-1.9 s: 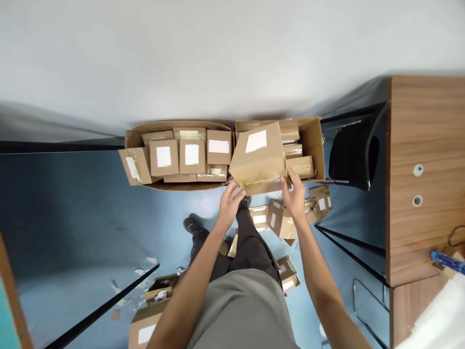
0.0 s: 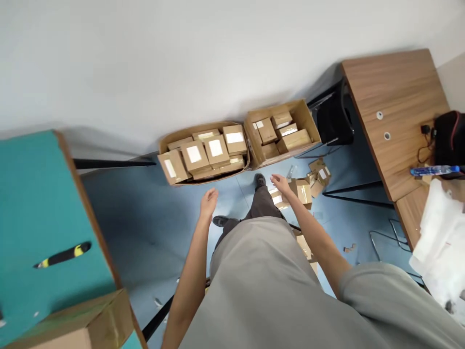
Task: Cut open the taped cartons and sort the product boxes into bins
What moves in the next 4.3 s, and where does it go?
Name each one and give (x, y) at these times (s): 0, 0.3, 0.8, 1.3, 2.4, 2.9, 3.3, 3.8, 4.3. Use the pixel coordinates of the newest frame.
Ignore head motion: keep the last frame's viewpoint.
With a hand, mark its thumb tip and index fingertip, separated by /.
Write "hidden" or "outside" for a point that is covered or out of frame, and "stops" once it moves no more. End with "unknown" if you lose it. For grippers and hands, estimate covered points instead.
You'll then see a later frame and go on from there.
long taped brown carton with white label: (294, 142) (294, 142) (292, 140) (291, 140) (245, 145) (242, 148) (122, 217) (37, 324) (49, 318)
left hand: (218, 193)/(217, 188) (263, 165)/(262, 163) (284, 148)/(279, 147) (282, 147)/(275, 143) unknown
right hand: (269, 176)/(268, 175) (293, 153)/(293, 155) (302, 139)/(304, 137) (300, 138)/(301, 138) (246, 149)/(240, 143) (245, 150)/(251, 146) (145, 220)/(151, 211) (125, 301)/(123, 302) (247, 172)/(247, 174)

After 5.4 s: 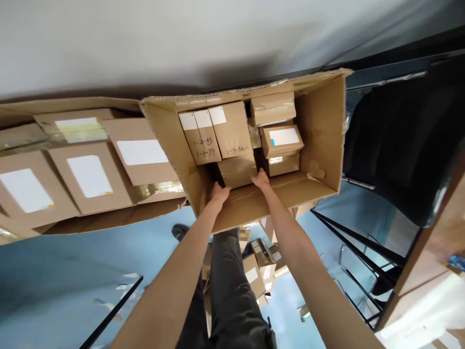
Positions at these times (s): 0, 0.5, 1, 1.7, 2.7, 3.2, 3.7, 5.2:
taped brown carton: (238, 171) (240, 172) (236, 241) hidden hidden hidden hidden hidden
left hand: (231, 186)/(222, 175) (233, 182)/(232, 177) (222, 252)/(219, 231) unknown
right hand: (250, 175)/(258, 169) (247, 175)/(256, 171) (268, 231)/(277, 217) unknown

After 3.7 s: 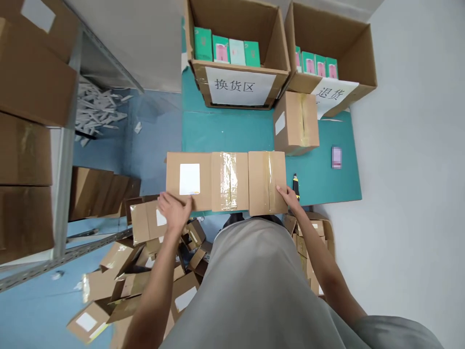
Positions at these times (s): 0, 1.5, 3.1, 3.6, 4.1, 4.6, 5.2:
taped brown carton with white label: (189, 181) (175, 177) (190, 158) (194, 145) (197, 131) (201, 117) (201, 121)
long taped brown carton with white label: (230, 181) (229, 182) (224, 162) (230, 128) (232, 123) (232, 125) (231, 138)
taped brown carton: (267, 182) (268, 179) hidden (268, 129) (270, 120) stops
left hand: (194, 195)/(172, 190) (173, 181)/(156, 177) (189, 173)/(178, 167) unknown
right hand: (281, 183)/(280, 181) (272, 179)/(281, 171) unknown

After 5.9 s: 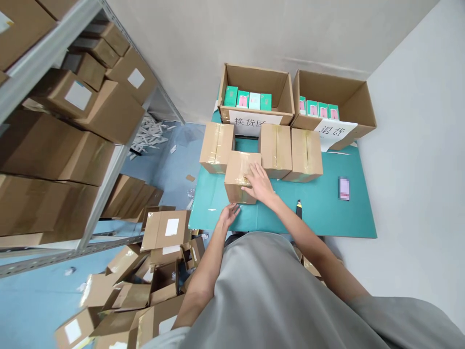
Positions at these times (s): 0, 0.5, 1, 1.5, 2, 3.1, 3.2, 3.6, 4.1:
long taped brown carton with white label: (243, 176) (248, 201) (256, 213) (256, 211) (255, 213) (255, 211) (254, 213) (254, 212) (254, 208)
left hand: (237, 203)/(233, 203) (221, 212)/(219, 210) (227, 215)/(228, 210) (235, 228)/(234, 219) (233, 208)/(231, 212) (230, 209)/(229, 208) (231, 209)/(230, 210) (228, 214)/(227, 211) (236, 225)/(234, 221)
right hand: (242, 187)/(241, 175) (268, 213)/(268, 202) (286, 217)/(280, 216) (272, 229)/(273, 222) (279, 211)/(277, 213) (282, 209)/(280, 216) unknown

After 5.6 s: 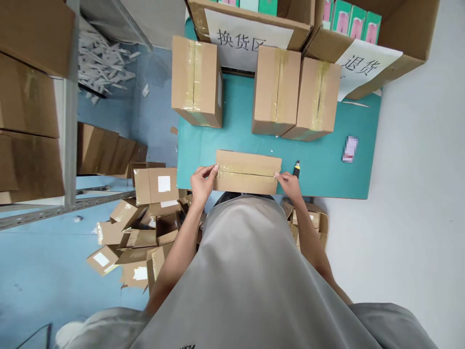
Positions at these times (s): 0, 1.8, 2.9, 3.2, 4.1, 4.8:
long taped brown carton with white label: (248, 173) (250, 165) (248, 165) (231, 166) (226, 165) (259, 166)
left hand: (217, 167)/(217, 167) (228, 176)/(225, 170) (226, 174)/(222, 166) (205, 173)/(205, 168) (198, 168)/(196, 168) (257, 186)/(254, 170)
right hand: (275, 174)/(279, 185) (266, 177)/(269, 171) (277, 170)/(272, 172) (257, 177)/(256, 171) (237, 182)/(240, 171) unknown

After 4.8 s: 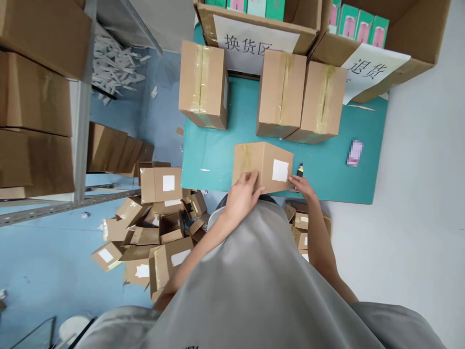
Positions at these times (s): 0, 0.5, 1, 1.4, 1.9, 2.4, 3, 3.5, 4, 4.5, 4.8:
taped brown carton with white label: (203, 84) (203, 84) (203, 84) (203, 84) (203, 84) (243, 87) (250, 90) stops
long taped brown carton with white label: (262, 168) (265, 168) (253, 163) (248, 171) (246, 171) (246, 171) (246, 171) (251, 168) (253, 168) stops
taped brown carton: (281, 93) (281, 93) (281, 93) (281, 93) (281, 93) (285, 89) (292, 93) stops
brown carton with yellowish tape: (322, 103) (322, 103) (322, 103) (322, 103) (322, 100) (325, 97) (331, 101) stops
black and yellow utility knife: (299, 173) (299, 173) (299, 173) (299, 173) (299, 173) (299, 173) (299, 173) (298, 174) (287, 169) (279, 165) (235, 172)
left hand: (260, 187)/(257, 172) (256, 195)/(260, 179) (228, 173)/(221, 165) (221, 162)/(218, 161) (192, 116)/(170, 109) (232, 110)/(224, 102) (243, 110)/(235, 102) (230, 164)/(211, 152) (242, 177)/(222, 155) (234, 177)/(232, 154) (233, 181)/(235, 159)

